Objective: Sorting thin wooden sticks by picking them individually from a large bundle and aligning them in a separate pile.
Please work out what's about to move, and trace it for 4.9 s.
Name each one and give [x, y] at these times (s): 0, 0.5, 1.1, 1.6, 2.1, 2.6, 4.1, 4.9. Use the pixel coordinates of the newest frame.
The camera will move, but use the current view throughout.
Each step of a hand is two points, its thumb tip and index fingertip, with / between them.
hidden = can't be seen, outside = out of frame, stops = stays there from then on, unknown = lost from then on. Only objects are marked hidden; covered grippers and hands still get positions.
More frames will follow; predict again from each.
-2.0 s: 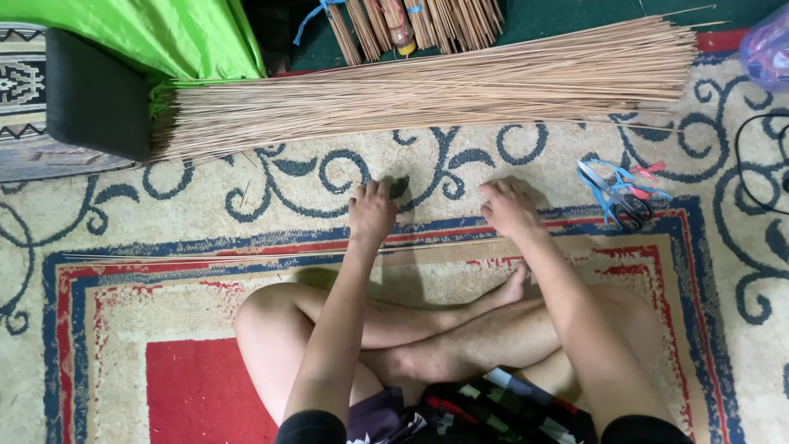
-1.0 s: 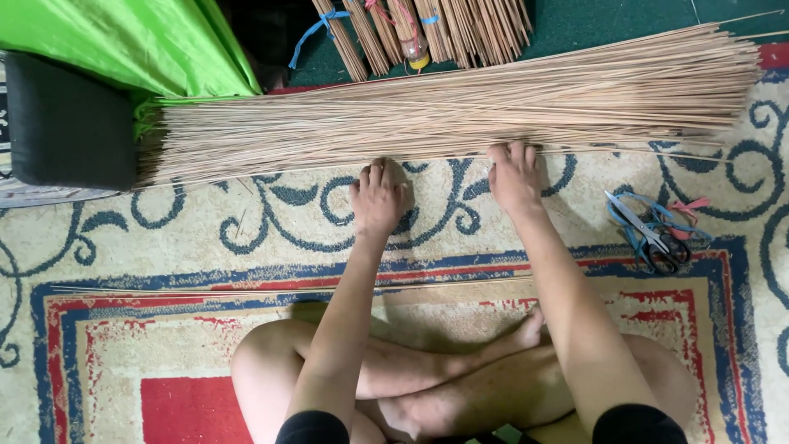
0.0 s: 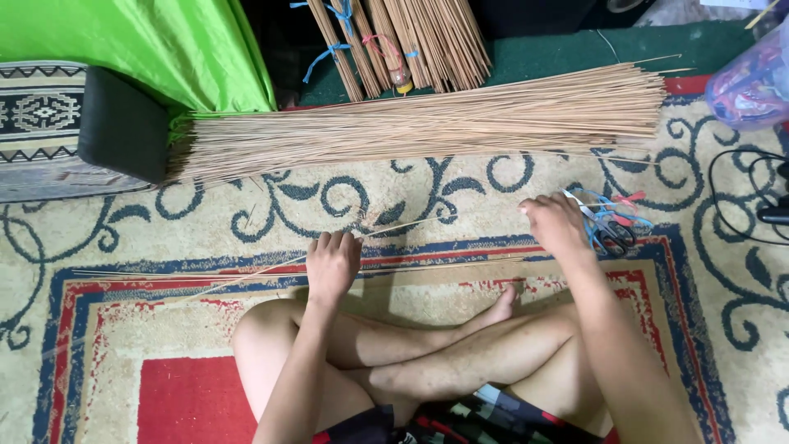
single thin wooden stick: [290, 261] [290, 294] [308, 288] [367, 266] [408, 248] [329, 273] [428, 262] [468, 264]
left hand: [359, 239]/[349, 246] [363, 278]/[350, 283] [375, 282]/[367, 282] [354, 271]/[348, 275] [347, 264]/[339, 270] [363, 268]/[354, 273] [359, 273]/[353, 278] [368, 273]/[364, 276]
right hand: [531, 218]/[523, 213] [508, 280]/[502, 274] [463, 276]/[461, 271] [478, 258]/[477, 257] [479, 249]/[483, 246] [464, 261]/[468, 258] [461, 266]/[461, 265] [453, 271]/[456, 276]

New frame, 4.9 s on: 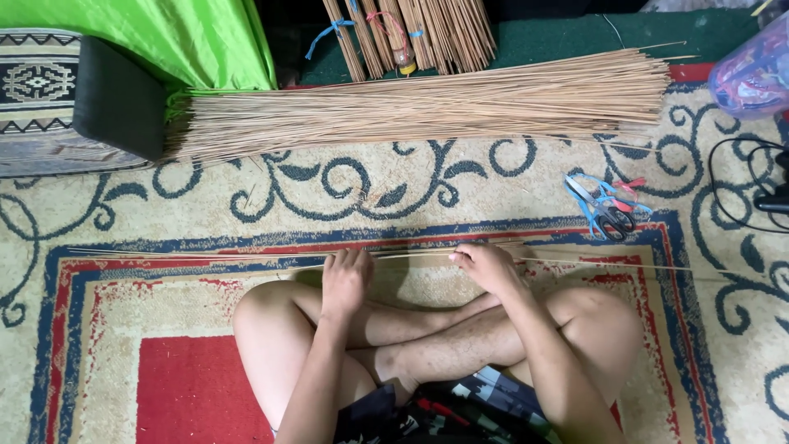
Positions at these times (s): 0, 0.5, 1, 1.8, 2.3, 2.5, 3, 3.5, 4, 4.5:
single thin wooden stick: [469, 252] [433, 244] [363, 255] [357, 257] [306, 270] [286, 264] [264, 273] [286, 271] [280, 273] [300, 267]
left hand: [369, 260]/[365, 263] [354, 249]/[347, 255] [373, 258]/[363, 261] [374, 259]/[365, 264] [376, 262]/[367, 264] [364, 255]/[350, 258] [380, 262]/[368, 262] [386, 262]/[375, 266] [367, 257]/[356, 257] [360, 256]/[346, 259]
right hand: [454, 258]/[457, 264] [457, 247]/[462, 246] [461, 250]/[460, 247] [465, 245]/[464, 244] [465, 247]/[463, 246] [480, 243]/[479, 242] [468, 252]/[470, 251] [457, 258]/[459, 260] [473, 248]/[476, 249] [480, 249]/[481, 249]

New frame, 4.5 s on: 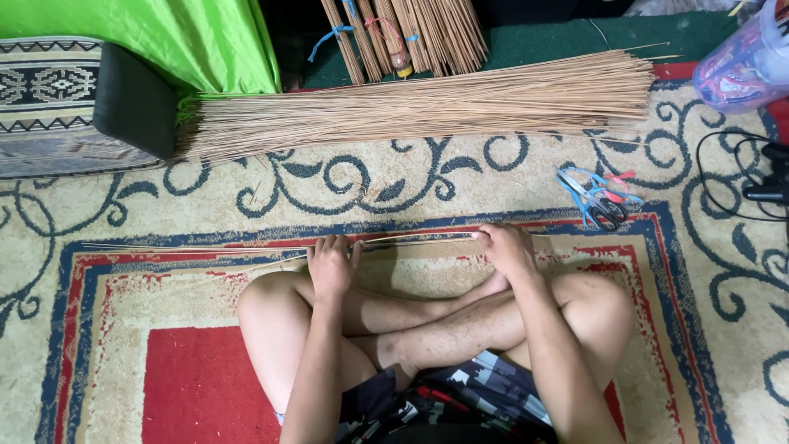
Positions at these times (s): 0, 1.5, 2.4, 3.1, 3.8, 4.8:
single thin wooden stick: [302, 255] [250, 273] [331, 260] [381, 240] [418, 238] [304, 257]
left hand: [360, 246]/[346, 248] [376, 255]/[365, 257] [370, 256]/[364, 257] [351, 250]/[344, 254] [351, 249]/[338, 251] [369, 256]/[360, 259]
right hand: [475, 236]/[477, 237] [458, 245]/[460, 243] [463, 243]/[464, 242] [470, 234]/[475, 234] [465, 243]/[468, 242] [455, 249]/[460, 246]

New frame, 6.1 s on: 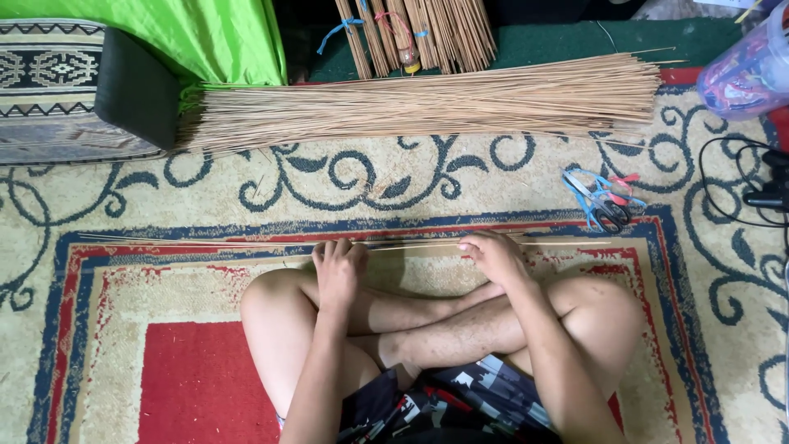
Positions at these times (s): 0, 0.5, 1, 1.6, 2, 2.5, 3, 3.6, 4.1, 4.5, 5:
single thin wooden stick: [376, 249] [429, 238] [427, 247] [431, 246] [490, 239] [504, 233] [465, 222] [458, 226] [441, 234] [435, 234] [448, 218]
left hand: [365, 257]/[359, 258] [344, 247]/[340, 246] [365, 254]/[358, 254] [369, 251]/[361, 252] [360, 249]/[354, 248] [363, 247]/[359, 250] [345, 243]/[342, 248] [351, 239]/[345, 243] [353, 243]/[343, 248] [360, 244]/[354, 246] [320, 240]/[318, 241]
right hand: [463, 248]/[458, 247] [484, 237]/[478, 234] [469, 250]/[467, 243] [463, 247]/[464, 243] [470, 240]/[472, 238] [468, 234]/[474, 233] [476, 228]/[484, 233] [469, 231]/[477, 231] [462, 235]/[470, 238] [463, 238]/[465, 236] [489, 225]/[488, 224]

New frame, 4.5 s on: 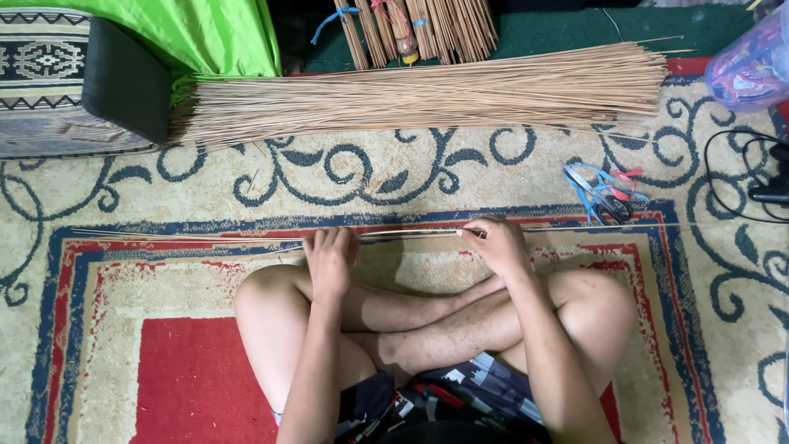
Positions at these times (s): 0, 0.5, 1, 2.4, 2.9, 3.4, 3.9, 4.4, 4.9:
single thin wooden stick: [432, 231] [445, 214] [413, 206] [317, 233] [311, 233] [367, 225] [423, 233] [472, 219] [438, 216]
left hand: [356, 239]/[350, 242] [315, 235]/[313, 236] [305, 230]/[301, 233] [350, 234]/[337, 235] [345, 231]/[333, 236] [342, 231]/[333, 233] [360, 239]/[354, 242] [349, 229]/[338, 235] [355, 230]/[344, 236]
right hand: [460, 235]/[463, 232] [487, 221]/[486, 220] [538, 217]/[541, 217] [492, 220]/[488, 219] [494, 225]/[489, 224] [478, 231]/[472, 229] [476, 233]/[470, 233] [478, 225]/[480, 230] [488, 213]/[490, 218]

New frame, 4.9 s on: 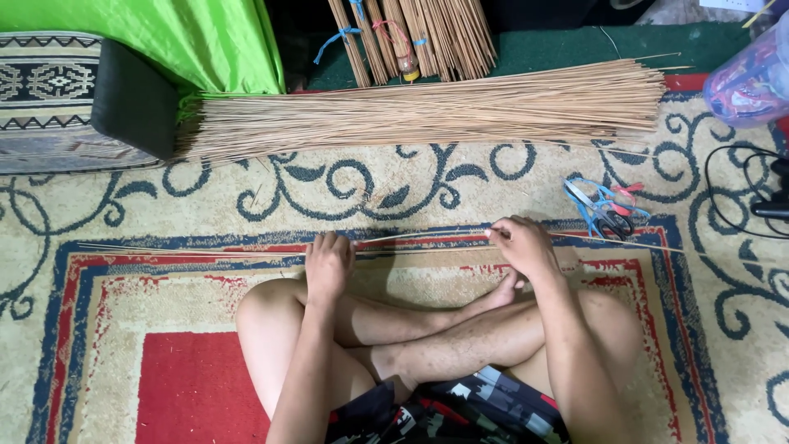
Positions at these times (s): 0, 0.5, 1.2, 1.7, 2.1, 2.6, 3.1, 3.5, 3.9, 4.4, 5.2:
single thin wooden stick: [438, 232] [398, 247] [375, 233] [344, 247] [324, 250] [311, 254] hidden hidden hidden hidden hidden
left hand: [355, 245]/[344, 252] [364, 254]/[354, 258] [341, 243]/[335, 247] [362, 250]/[357, 252] [361, 251]/[356, 251] [352, 251]/[344, 249] [362, 253]/[361, 250] [363, 255]/[363, 254] [358, 251]/[348, 248] [362, 252]/[350, 251] [366, 246]/[358, 248]
right hand: [487, 229]/[490, 234] [472, 244]/[474, 241] [488, 229]/[486, 229] [478, 236]/[472, 234] [477, 252]/[470, 249] [477, 258]/[468, 247] [473, 256]/[474, 248] [476, 257]/[475, 247] [481, 237]/[480, 236] [531, 202]/[507, 206] [527, 199]/[502, 203]

